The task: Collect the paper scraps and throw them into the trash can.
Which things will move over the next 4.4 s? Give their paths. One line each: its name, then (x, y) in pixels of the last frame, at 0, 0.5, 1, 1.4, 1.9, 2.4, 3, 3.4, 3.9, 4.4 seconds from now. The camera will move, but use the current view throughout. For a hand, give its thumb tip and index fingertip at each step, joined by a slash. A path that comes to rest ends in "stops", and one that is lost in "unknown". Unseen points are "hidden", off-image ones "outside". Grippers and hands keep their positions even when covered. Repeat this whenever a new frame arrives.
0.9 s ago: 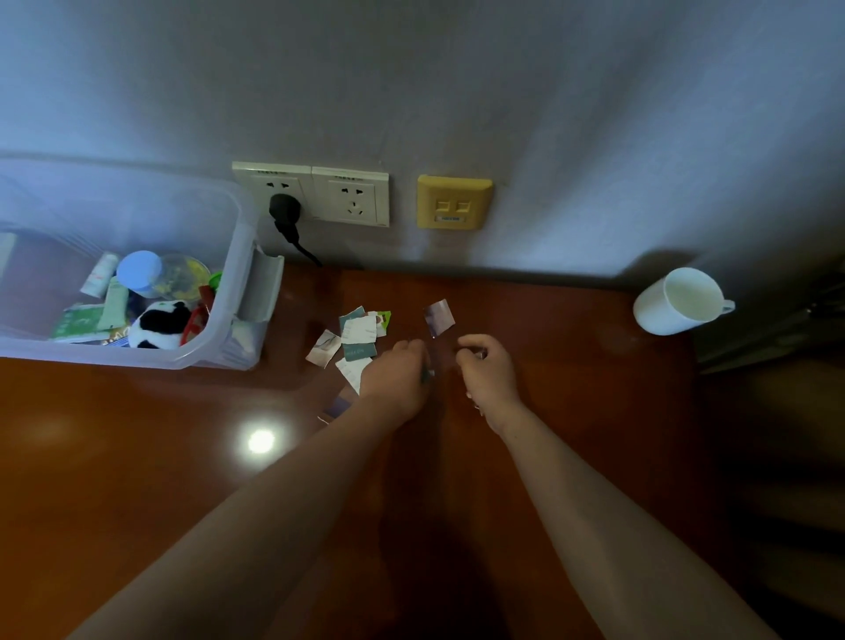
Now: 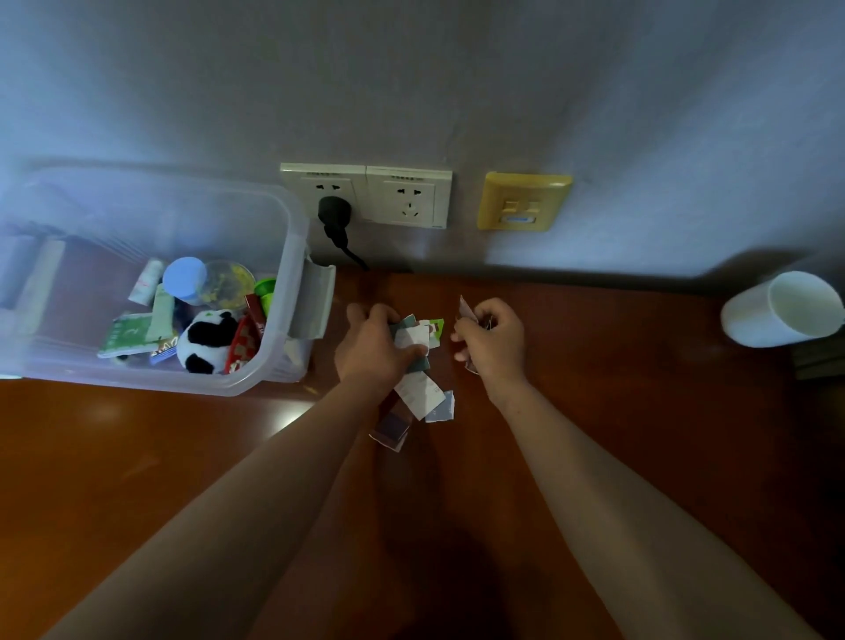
bunch of paper scraps: (393, 335) (404, 340) (376, 352) (354, 402) (373, 362) (364, 444) (393, 413) (393, 416) (400, 415) (381, 415)
bunch of paper scraps: (471, 334) (436, 338) (458, 380) (441, 397) (418, 394) (472, 409) (446, 406) (442, 408) (442, 406) (455, 448)
left hand: (423, 346)/(394, 317) (422, 351)/(403, 326) (392, 342)/(386, 348) (355, 367)/(360, 376) (386, 368)/(367, 348) (371, 404)/(379, 410) (403, 435)/(391, 410) (406, 435)/(394, 416) (405, 431)/(394, 408) (396, 426)/(382, 435)
right hand: (461, 321)/(468, 324) (436, 353)/(422, 317) (449, 349)/(449, 349) (420, 372)/(424, 363) (404, 392)/(423, 387) (461, 408)/(455, 383) (429, 413)/(452, 390) (432, 412)/(446, 395) (431, 412)/(450, 396) (438, 444)/(442, 446)

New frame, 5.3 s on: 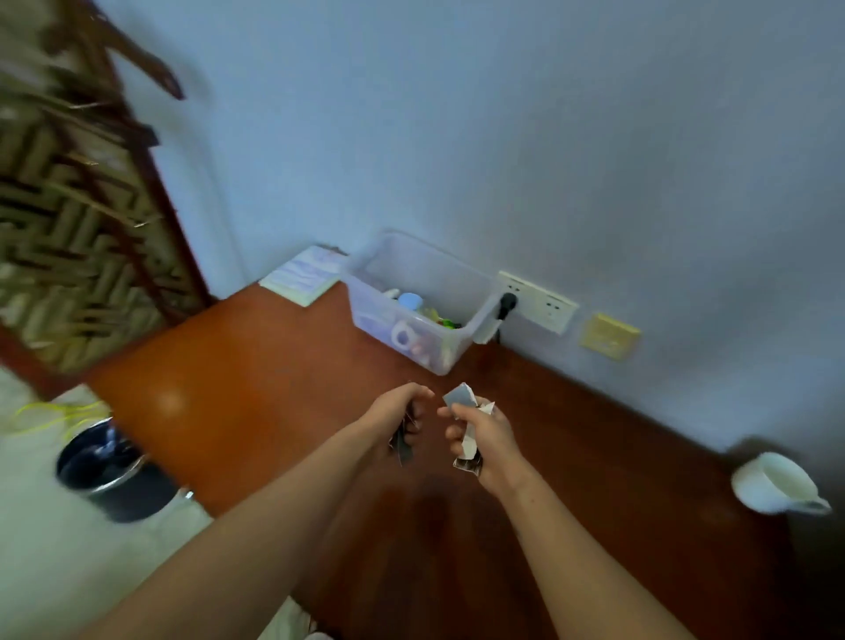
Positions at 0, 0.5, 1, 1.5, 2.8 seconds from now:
bunch of paper scraps: (401, 437) (191, 480) outside outside (50, 365)
bunch of paper scraps: (467, 425) (272, 427) (22, 421) outside (46, 394)
left hand: (428, 396)/(430, 401) (195, 412)/(208, 429) outside outside (92, 366)/(84, 374)
right hand: (450, 412)/(454, 403) (250, 420)/(248, 413) (2, 417)/(3, 413) outside (47, 393)/(43, 392)

